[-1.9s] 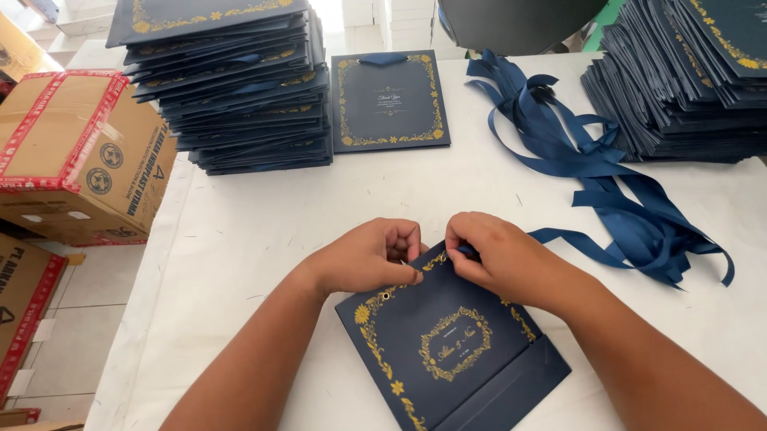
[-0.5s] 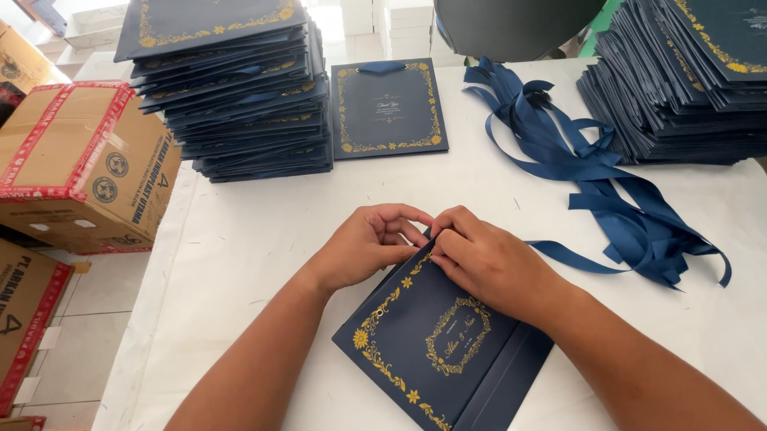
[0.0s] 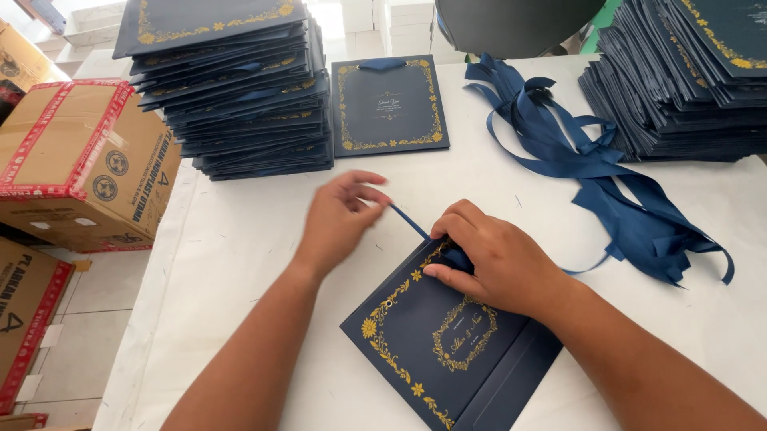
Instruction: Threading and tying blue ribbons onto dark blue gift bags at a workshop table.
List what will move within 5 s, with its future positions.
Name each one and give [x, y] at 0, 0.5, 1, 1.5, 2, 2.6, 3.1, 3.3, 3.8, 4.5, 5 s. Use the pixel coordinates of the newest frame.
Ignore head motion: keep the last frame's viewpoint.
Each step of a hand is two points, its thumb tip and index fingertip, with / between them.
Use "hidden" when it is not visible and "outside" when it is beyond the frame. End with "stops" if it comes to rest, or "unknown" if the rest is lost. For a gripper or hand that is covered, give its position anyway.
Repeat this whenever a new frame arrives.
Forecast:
dark blue gift bag with gold floral print: [459, 332] [460, 327] [456, 326] [459, 331] [514, 337] stops
blue satin ribbon: [575, 271] [469, 243] [438, 203] [408, 221] [434, 214] [457, 224] [481, 230] [464, 249] [449, 237] [472, 246] [463, 268]
left hand: [386, 213]/[390, 186] [407, 219]/[415, 201] [431, 230]/[412, 246] [381, 178]/[386, 181] [356, 168]/[372, 186] [427, 211]/[427, 215] [438, 248]/[435, 250] [450, 253]/[443, 257] [442, 238]/[445, 240] [438, 223]/[444, 234] [443, 223]/[441, 214]
right hand: [430, 267]/[439, 241] [472, 247]/[459, 222] [438, 264]/[429, 251] [424, 289]/[438, 240] [453, 250]/[483, 194] [466, 226]/[460, 223] [468, 222]/[472, 224] [455, 236]/[442, 211] [469, 236]/[440, 208] [450, 239]/[450, 216] [457, 218]/[450, 217]

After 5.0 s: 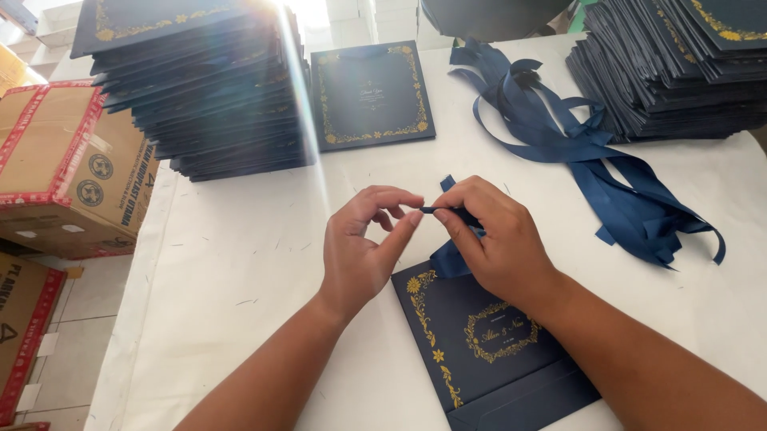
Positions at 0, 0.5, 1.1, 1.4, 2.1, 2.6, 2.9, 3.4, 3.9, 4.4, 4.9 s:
dark blue gift bag with gold floral print: [499, 327] [499, 327] [499, 327] [499, 327] [499, 327] [499, 327] [499, 327] [499, 327] [493, 323] [475, 309] [475, 308]
blue satin ribbon: [447, 259] [445, 260] [442, 265] [445, 267] [449, 253] [451, 258] [448, 256] [438, 236] [461, 201] [453, 181] [455, 179]
left hand: [425, 213]/[423, 204] [426, 219]/[425, 206] [421, 217]/[424, 210] [416, 216]/[422, 212] [427, 219]/[425, 205] [423, 213]/[425, 215] [419, 208]/[427, 217] [419, 217]/[429, 223] [415, 271]/[413, 266] [410, 250]/[411, 249] [413, 249]/[411, 249]
right hand: [439, 208]/[433, 206] [435, 213]/[432, 211] [436, 215]/[431, 212] [435, 219]/[429, 214] [436, 216]/[436, 211] [432, 219]/[433, 216] [439, 211]/[440, 213] [434, 216]/[429, 213] [442, 262]/[447, 266] [428, 246]/[437, 247] [427, 248]/[433, 249]

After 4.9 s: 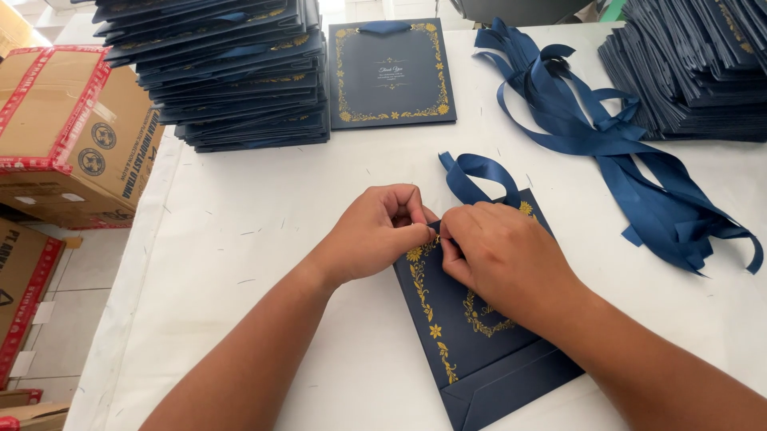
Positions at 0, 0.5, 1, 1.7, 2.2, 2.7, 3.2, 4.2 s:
dark blue gift bag with gold floral print: [496, 304] [491, 306] [491, 310] [493, 325] [483, 343] [462, 332] [463, 335] [449, 337]
blue satin ribbon: [482, 165] [490, 157] [482, 164] [447, 249] [441, 262] [446, 255] [450, 254] [442, 261]
left hand: [432, 237]/[430, 237] [408, 218]/[424, 233] [430, 251]/[437, 237] [373, 182]/[360, 192] [388, 236]/[376, 245] [390, 195]/[377, 204] [402, 228]/[383, 245] [415, 204]/[396, 206]
right hand: [446, 237]/[453, 238] [446, 243]/[451, 243] [434, 260]/[444, 255] [506, 165]/[497, 171] [465, 232]/[479, 231] [475, 187]/[480, 192] [466, 222]/[483, 234] [456, 201]/[476, 197]

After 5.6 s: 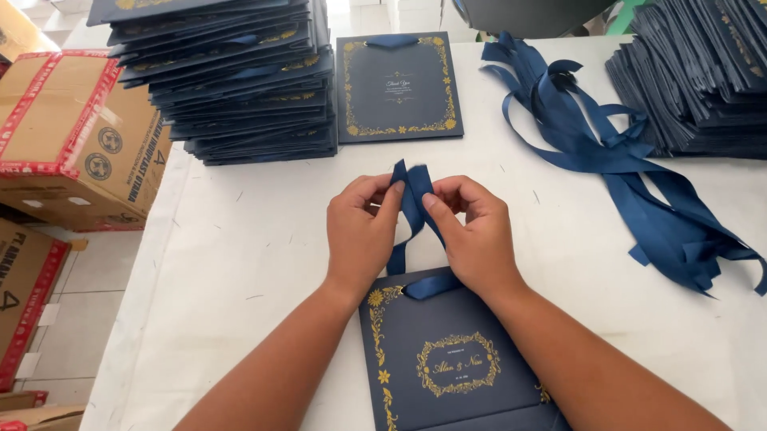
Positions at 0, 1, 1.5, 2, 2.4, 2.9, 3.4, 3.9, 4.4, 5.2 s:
dark blue gift bag with gold floral print: [457, 362] [457, 362] [457, 362] [457, 362] [457, 362] [454, 341] [441, 360] [455, 359] [444, 349] [442, 346]
blue satin ribbon: [431, 285] [435, 283] [434, 282] [430, 285] [428, 284] [420, 261] [407, 281] [413, 280] [405, 275] [401, 278]
left hand: [400, 181]/[407, 178] [395, 186]/[414, 180] [412, 217]/[417, 194] [399, 184]/[407, 191] [388, 171]/[403, 173] [407, 185]/[399, 160] [400, 211]/[421, 173] [408, 219]/[406, 164] [400, 225]/[378, 143] [395, 240]/[391, 153]
right hand: [427, 194]/[426, 198] [416, 193]/[415, 205] [404, 209]/[407, 220] [402, 224]/[413, 196] [426, 206]/[415, 202] [420, 203]/[419, 207] [416, 225]/[407, 216] [413, 221]/[434, 245] [414, 227]/[415, 230] [403, 235]/[409, 242]

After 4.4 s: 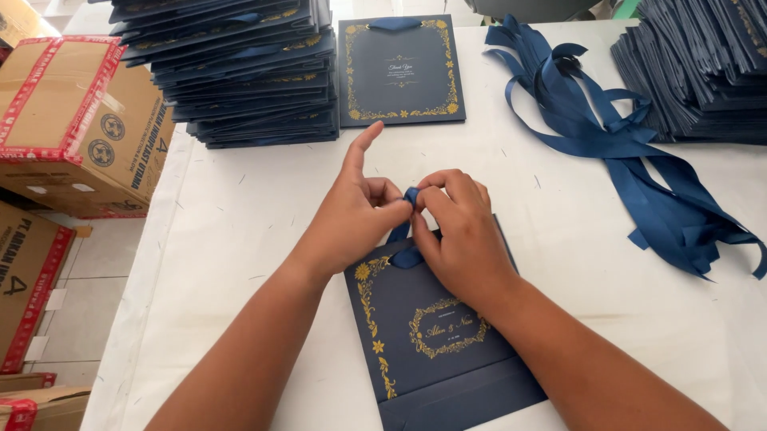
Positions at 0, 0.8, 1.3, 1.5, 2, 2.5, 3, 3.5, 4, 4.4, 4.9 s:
blue satin ribbon: [409, 257] [404, 262] [408, 260] [410, 257] [417, 253] [416, 250] [415, 253] [416, 249] [420, 245] stops
left hand: [404, 207]/[383, 127] [399, 224]/[396, 138] [403, 216]/[390, 141] [406, 210]/[383, 123] [406, 208]/[400, 119] [403, 204]/[403, 127] [401, 203]/[403, 121] [400, 195]/[378, 121] [423, 198]/[425, 190] [404, 182]/[411, 183] [412, 184]/[415, 185]
right hand: [418, 210]/[419, 214] [407, 220]/[413, 226] [416, 211]/[419, 220] [420, 207]/[422, 216] [424, 202]/[421, 214] [421, 202]/[419, 213] [413, 203]/[406, 185] [419, 199]/[418, 196] [430, 192]/[429, 189] [423, 193]/[426, 192] [430, 195]/[423, 191]

